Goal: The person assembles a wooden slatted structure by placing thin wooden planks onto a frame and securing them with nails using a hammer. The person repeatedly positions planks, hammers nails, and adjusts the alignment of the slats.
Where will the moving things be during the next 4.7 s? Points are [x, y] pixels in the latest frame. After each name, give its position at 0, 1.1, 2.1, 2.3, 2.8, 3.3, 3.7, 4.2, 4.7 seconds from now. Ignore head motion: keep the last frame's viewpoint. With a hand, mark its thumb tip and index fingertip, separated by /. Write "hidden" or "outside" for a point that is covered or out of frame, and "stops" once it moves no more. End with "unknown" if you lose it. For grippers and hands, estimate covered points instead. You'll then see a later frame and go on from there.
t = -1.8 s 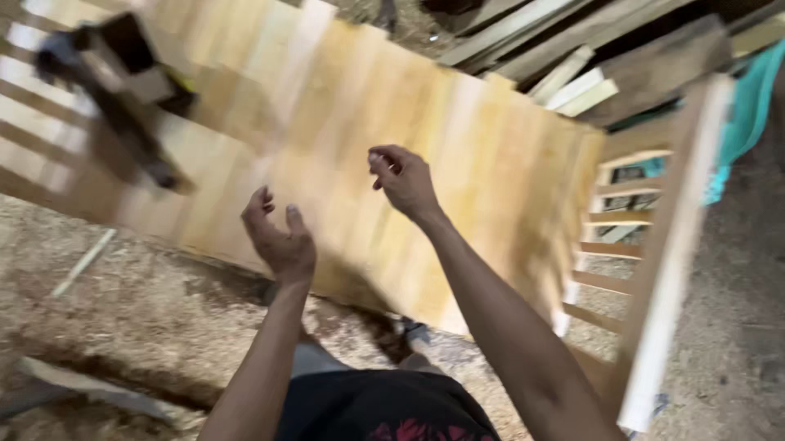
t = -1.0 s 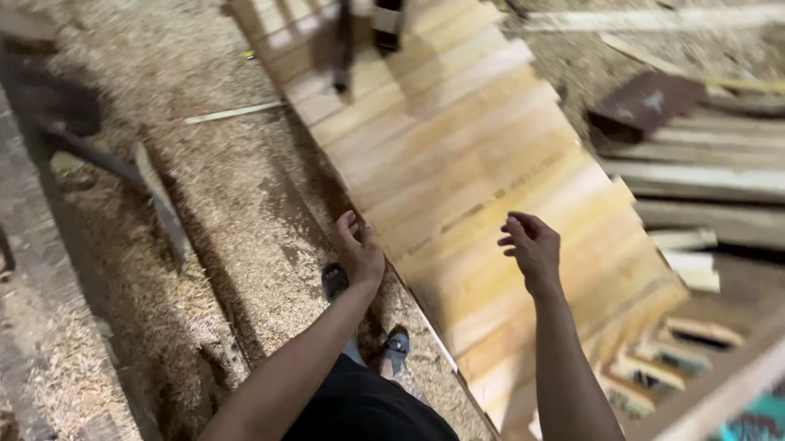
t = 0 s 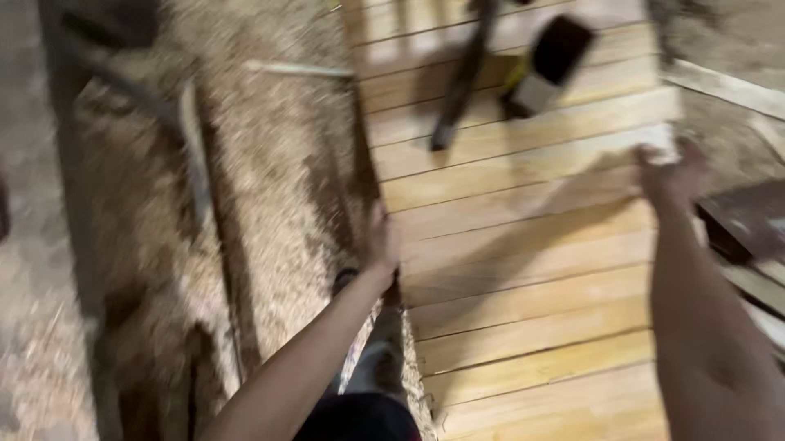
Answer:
long pale wooden slat: [527, 147] [527, 147] [521, 128] [529, 125] stops
left hand: [388, 209]/[378, 196] [403, 215]/[381, 196] [384, 188]/[379, 170] [386, 179]/[378, 157] [389, 185]/[375, 166] [389, 186]/[376, 167] [386, 188]/[376, 165] [392, 202]/[378, 181] [391, 227]/[383, 198]
right hand: [639, 139]/[681, 126] [630, 149]/[662, 136] [634, 115]/[670, 101] [635, 117]/[673, 104] [632, 109]/[678, 88] [633, 106]/[669, 93] [635, 112]/[660, 110] [649, 123]/[713, 103] [642, 145]/[681, 132]

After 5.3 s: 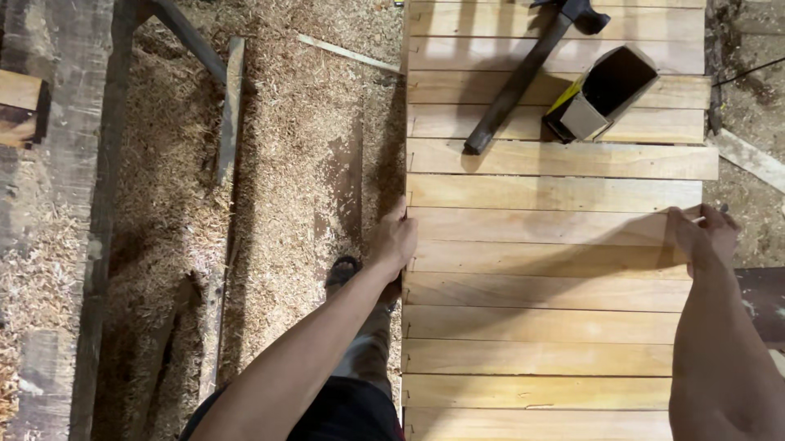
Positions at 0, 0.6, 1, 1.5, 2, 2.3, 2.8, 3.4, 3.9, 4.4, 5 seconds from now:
left hand: [413, 218]/[401, 195] [413, 218]/[403, 194] [411, 215]/[401, 192] [405, 242]/[401, 217] [405, 246]/[399, 218] [403, 247]/[400, 217] [397, 258]/[402, 257] [397, 270]/[402, 248] [398, 264]/[403, 262] [397, 263]/[401, 265] [401, 296]/[401, 272]
right hand: [666, 199]/[692, 200] [667, 204]/[701, 199] [669, 200]/[705, 197] [677, 217]/[700, 217] [674, 220]/[705, 218] [675, 224]/[695, 223] [662, 262]/[709, 260] [660, 261]/[700, 254] [662, 259]/[701, 250] [670, 265]/[698, 259] [684, 287]/[696, 304]

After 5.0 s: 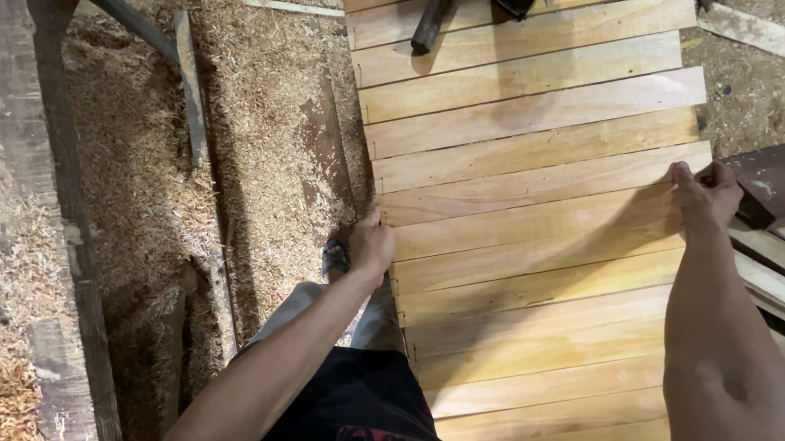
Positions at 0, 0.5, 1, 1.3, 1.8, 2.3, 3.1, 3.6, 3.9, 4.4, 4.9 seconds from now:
left hand: [383, 224]/[380, 203] [384, 228]/[379, 205] [384, 260]/[393, 236] [385, 256]/[387, 233] [386, 261]/[391, 243] [388, 255]/[385, 242] [401, 262]/[406, 257] [400, 262]/[391, 245] [396, 257]/[392, 247] [382, 264]/[405, 255] [389, 293]/[411, 279]
right hand: [677, 157]/[692, 171] [676, 149]/[694, 165] [675, 186]/[692, 211] [674, 184]/[687, 208] [675, 181]/[686, 205] [679, 182]/[701, 186] [459, 271]/[504, 234] [456, 270]/[499, 234] [455, 273]/[499, 235] [457, 274]/[508, 230] [459, 276]/[509, 234]

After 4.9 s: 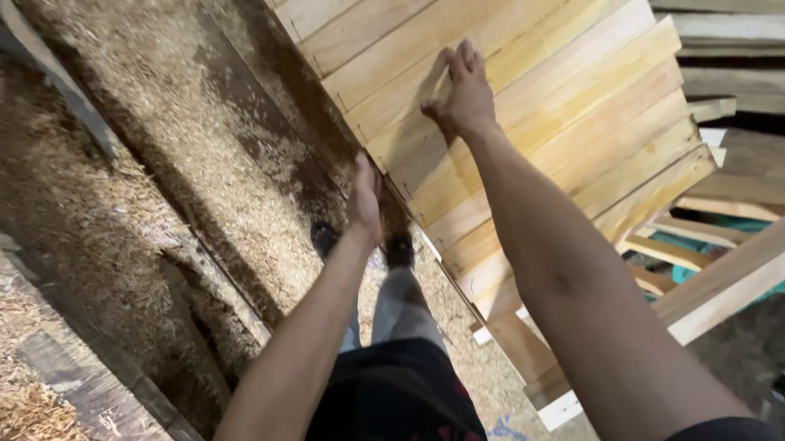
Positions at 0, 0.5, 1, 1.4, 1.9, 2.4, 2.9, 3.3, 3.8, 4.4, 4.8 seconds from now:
left hand: [357, 152]/[375, 142] [358, 186]/[361, 176] [393, 203]/[396, 193] [362, 184]/[371, 174] [256, 78]/[283, 74] outside outside outside outside outside outside
right hand: [415, 106]/[443, 36] [443, 137]/[464, 105] [520, 174]/[529, 148] [462, 160]/[461, 135] [396, 76]/[400, 65] outside outside outside outside outside outside

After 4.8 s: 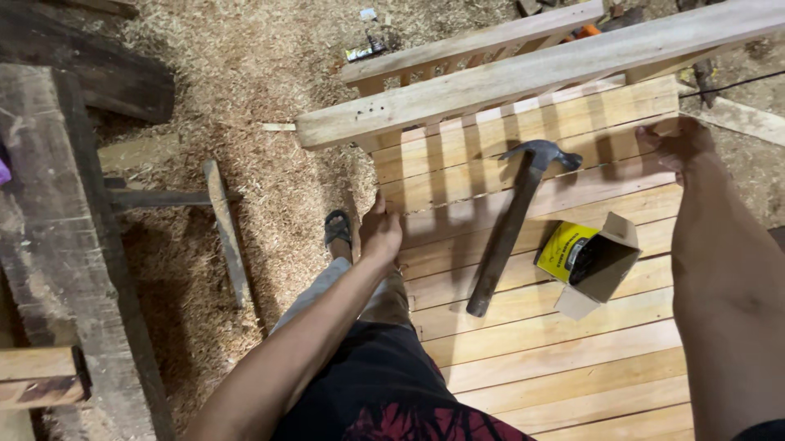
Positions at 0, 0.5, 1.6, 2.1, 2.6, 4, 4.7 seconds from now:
claw hammer with dark handle: [509, 225] [509, 225] [505, 331] [535, 417] outside [544, 411] [544, 411]
open yellow cardboard nail box: [587, 261] [587, 261] [587, 261] [575, 275] [611, 359] [627, 369] [627, 369]
tan wooden slat: [545, 233] [545, 233] [545, 233] [545, 233] [545, 233] [545, 214] [547, 214]
left hand: [393, 214]/[380, 187] [391, 226]/[380, 226] [528, 231]/[510, 198] [545, 259]/[541, 245] [583, 350]/[579, 331] [412, 248]/[393, 217] [411, 251]/[394, 220]
right hand: [624, 115]/[637, 116] [660, 138]/[681, 149] [484, 302]/[503, 283] [518, 361]/[539, 355] [509, 387]/[527, 387] [632, 161]/[656, 169] [637, 163]/[655, 171]

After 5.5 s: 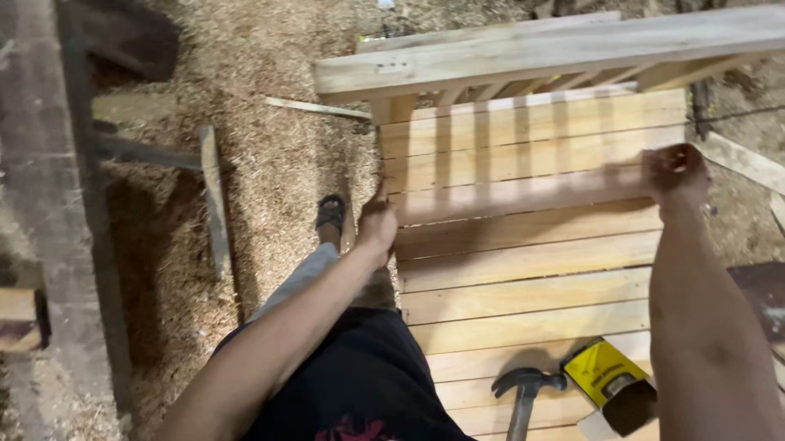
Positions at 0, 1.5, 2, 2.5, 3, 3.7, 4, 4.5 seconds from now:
left hand: [392, 205]/[383, 175] [385, 216]/[386, 200] [393, 227]/[389, 198] [393, 247]/[403, 233] [392, 251]/[391, 230] [393, 251]/[393, 237] [392, 255]/[390, 231] [388, 250]/[375, 213]
right hand: [665, 134]/[669, 140] [660, 160]/[716, 153] [641, 175]/[661, 180] [659, 196]/[681, 202] [657, 197]/[671, 206] [656, 198]/[670, 205] [656, 198]/[675, 202] [655, 202]/[680, 205]

